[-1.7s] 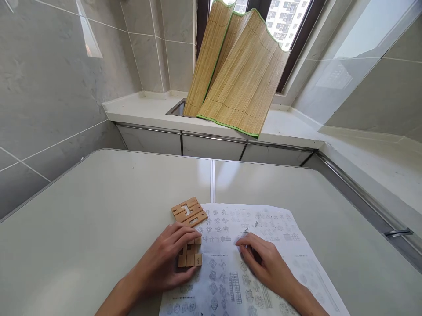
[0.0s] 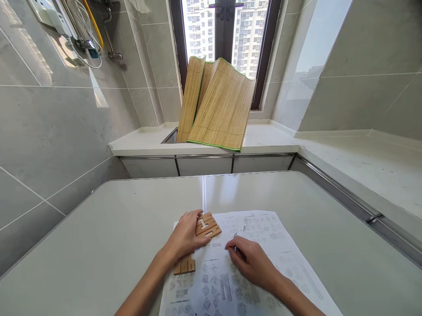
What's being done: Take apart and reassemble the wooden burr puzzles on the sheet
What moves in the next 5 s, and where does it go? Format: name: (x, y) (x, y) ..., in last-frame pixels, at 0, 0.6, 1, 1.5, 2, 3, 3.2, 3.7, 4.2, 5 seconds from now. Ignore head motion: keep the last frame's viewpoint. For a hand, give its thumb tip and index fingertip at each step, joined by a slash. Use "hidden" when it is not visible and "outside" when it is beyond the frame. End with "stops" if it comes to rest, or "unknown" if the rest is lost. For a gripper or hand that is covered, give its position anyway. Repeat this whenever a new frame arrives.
flat notched wooden slat: (204, 218) (221, 232) (221, 229) (234, 256) (221, 237) (230, 247) (230, 247) (229, 253) (232, 251) (232, 252)
flat wooden slat with oval slot: (210, 233) (230, 253) (233, 248) (237, 234) (239, 225) (236, 234) (236, 235) (234, 243) (228, 251) (229, 249)
flat notched wooden slat: (207, 226) (223, 244) (220, 240) (210, 226) stops
left hand: (208, 238)/(205, 214) (218, 237)/(218, 235) (218, 233)/(217, 238) (228, 253)/(229, 266) (213, 236)/(215, 251) (221, 249)/(226, 262) (221, 250)/(226, 261) (222, 252)/(230, 262) (225, 252)/(236, 259) (225, 252)/(235, 260)
right hand: (232, 249)/(228, 254) (233, 256)/(227, 240) (234, 264)/(227, 234) (238, 248)/(237, 223) (247, 233)/(242, 219) (249, 251)/(235, 228) (248, 255)/(235, 229) (249, 268)/(233, 233) (239, 284)/(226, 240) (239, 278)/(227, 240)

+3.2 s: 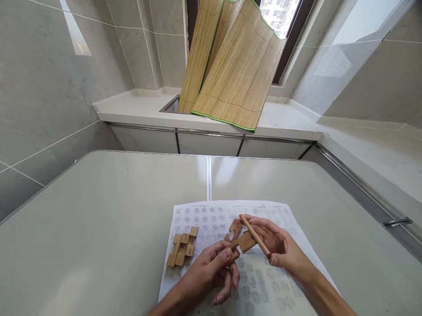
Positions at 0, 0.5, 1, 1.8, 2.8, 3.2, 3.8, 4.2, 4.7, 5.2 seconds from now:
flat notched wooden slat: (241, 245) (240, 252) (245, 251) (245, 252) (238, 243) (232, 238) (227, 236) (228, 234) (237, 235) (237, 237)
flat wooden slat with oval slot: (255, 236) (254, 247) (243, 254) (246, 252) (237, 247) (232, 240) (227, 235) (228, 237) (229, 239) (230, 242)
flat notched wooden slat: (233, 232) (233, 232) (233, 232) (233, 232) (233, 232) (240, 233) (250, 234) (250, 247) (247, 247) (248, 252)
left hand: (232, 249)/(235, 260) (234, 253)/(239, 261) (238, 254)/(247, 258) (237, 253)/(245, 259) (230, 245)/(238, 257) (229, 244)/(242, 253) (231, 241)/(239, 243) (232, 243)/(238, 243) (240, 258)/(238, 253) (241, 262)/(238, 276)
right hand: (270, 263)/(248, 224) (272, 280)/(246, 229) (256, 295)/(236, 235) (256, 288)/(238, 236) (252, 239)/(244, 224) (236, 256)/(230, 226) (263, 232)/(246, 216) (261, 257)/(240, 221) (253, 262)/(240, 224) (253, 263)/(241, 226)

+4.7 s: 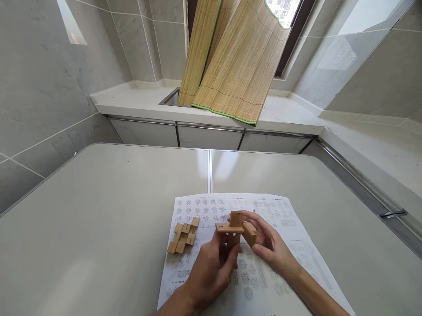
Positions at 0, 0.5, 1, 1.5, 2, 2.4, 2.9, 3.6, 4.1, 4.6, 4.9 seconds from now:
flat notched wooden slat: (236, 225) (236, 227) (238, 233) (239, 232) (246, 219) (272, 200) (281, 199) stops
flat wooden slat with oval slot: (229, 229) (229, 231) (236, 237) (237, 237) (244, 221) (271, 202) (280, 200) stops
flat notched wooden slat: (247, 231) (247, 234) (243, 242) (244, 240) (244, 222) (272, 202) (281, 201) stops
left hand: (239, 246)/(237, 241) (240, 249)/(237, 263) (243, 258)/(239, 275) (244, 253)/(242, 273) (241, 250)/(238, 264) (243, 266)/(242, 277) (244, 273)/(243, 280) (244, 273)/(242, 280) (244, 273)/(242, 280) (242, 272)/(240, 281) (212, 246)/(212, 241)
right hand: (252, 249)/(239, 214) (252, 250)/(240, 216) (250, 261)/(235, 222) (248, 253)/(234, 222) (253, 224)/(242, 210) (263, 206)/(274, 194) (272, 200)/(285, 195) (274, 198)/(278, 199) (274, 196)/(277, 199) unknown

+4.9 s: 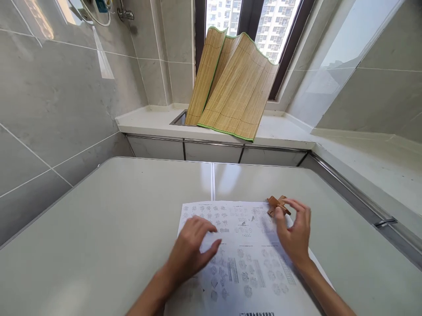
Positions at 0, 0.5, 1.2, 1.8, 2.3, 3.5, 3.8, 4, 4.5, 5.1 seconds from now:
notched square wooden bar: (187, 237) (192, 234) (227, 235) (222, 233) (218, 231) (233, 233) (234, 233) (234, 233) (234, 234) (242, 240)
notched square wooden bar: (193, 237) (197, 234) (234, 235) (216, 216) stops
notched square wooden bar: (200, 233) (200, 232) (241, 237) (241, 234) (244, 223) (235, 233) (235, 235) (235, 235) (234, 237) (249, 233)
left hand: (217, 241)/(217, 237) (211, 249)/(205, 226) (245, 262)/(238, 221) (224, 242)/(226, 218) (222, 236)/(222, 214) (237, 243)/(233, 216) (237, 242)/(233, 217) (237, 242)/(232, 217) (238, 245)/(233, 216) (241, 251)/(236, 216)
right hand: (278, 210)/(283, 202) (243, 238)/(238, 238) (248, 224)/(247, 226) (240, 241)/(241, 235) (249, 225)/(243, 219) (246, 231)/(238, 224) (245, 236)/(235, 228) (245, 233)/(237, 227) (244, 237)/(239, 228) (248, 229)/(246, 233)

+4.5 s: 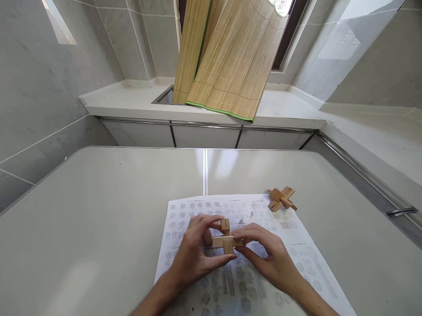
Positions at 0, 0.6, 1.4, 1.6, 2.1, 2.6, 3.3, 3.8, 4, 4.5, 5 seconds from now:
notched square wooden bar: (227, 238) (237, 247) (227, 240) (225, 239) (198, 213) (195, 212) (213, 234) (219, 241) (222, 245) (224, 245) (224, 248)
notched square wooden bar: (204, 222) (204, 222) (204, 222) (204, 222) (204, 222) (205, 239) (226, 240) (225, 242) (219, 235) (221, 241) (223, 248)
notched square wooden bar: (228, 241) (245, 238) (237, 242) (235, 240) (204, 208) (202, 209) (214, 225) (220, 233) (223, 235) (222, 237) (219, 246)
left hand: (232, 256)/(225, 221) (235, 264)/(229, 222) (231, 245)/(231, 248) (229, 242)/(232, 247) (198, 209)/(202, 208) (196, 209)/(199, 204) (204, 221)/(216, 217) (225, 258)/(223, 218) (229, 262)/(225, 221) (236, 266)/(228, 224) (233, 262)/(229, 225)
right hand: (240, 246)/(233, 237) (244, 241)/(241, 242) (239, 251)/(244, 252) (237, 251)/(241, 252) (233, 250)/(228, 243) (211, 253)/(199, 226) (234, 234)/(224, 231) (227, 241)/(227, 231) (226, 242)/(227, 231) (232, 234)/(221, 235) (227, 234)/(235, 253)

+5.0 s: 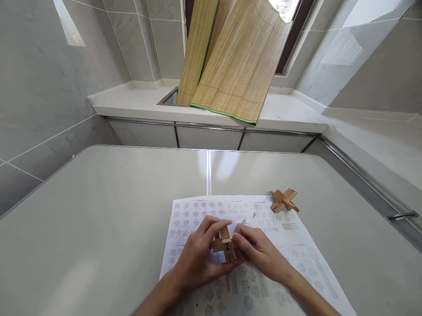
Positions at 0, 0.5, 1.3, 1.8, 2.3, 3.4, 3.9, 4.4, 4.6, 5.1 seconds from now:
flat notched wooden slat: (284, 200) (284, 200) (284, 200) (284, 200) (284, 200) (285, 197) (286, 196) (288, 200) (265, 215) (241, 255)
flat wooden slat with oval slot: (284, 200) (284, 200) (284, 200) (284, 200) (284, 200) (285, 197) (286, 196) (288, 201) (266, 216) (241, 258)
flat notched wooden slat: (284, 200) (284, 200) (284, 200) (284, 200) (284, 200) (285, 197) (286, 196) (288, 199) (265, 215) (242, 253)
notched square wooden bar: (228, 246) (257, 202) (263, 198) stops
notched square wooden bar: (227, 245) (257, 202) (263, 198) stops
notched square wooden bar: (223, 244) (257, 202) (263, 198) stops
left hand: (237, 259)/(233, 223) (225, 232)/(223, 217) (221, 224)/(222, 230) (187, 194)/(187, 200) (186, 189)/(184, 195) (186, 190)/(186, 195) (186, 190)/(186, 195) (186, 191)/(185, 195) (204, 206)/(202, 201) outside/(248, 236)
right hand: (231, 231)/(239, 251) (256, 201)/(258, 208) (229, 227)/(231, 239) (239, 233)/(240, 243) (265, 207)/(266, 226) (295, 195)/(299, 217) (292, 196)/(303, 219) (280, 208)/(286, 236) (264, 229)/(277, 265) (253, 271)/(278, 294)

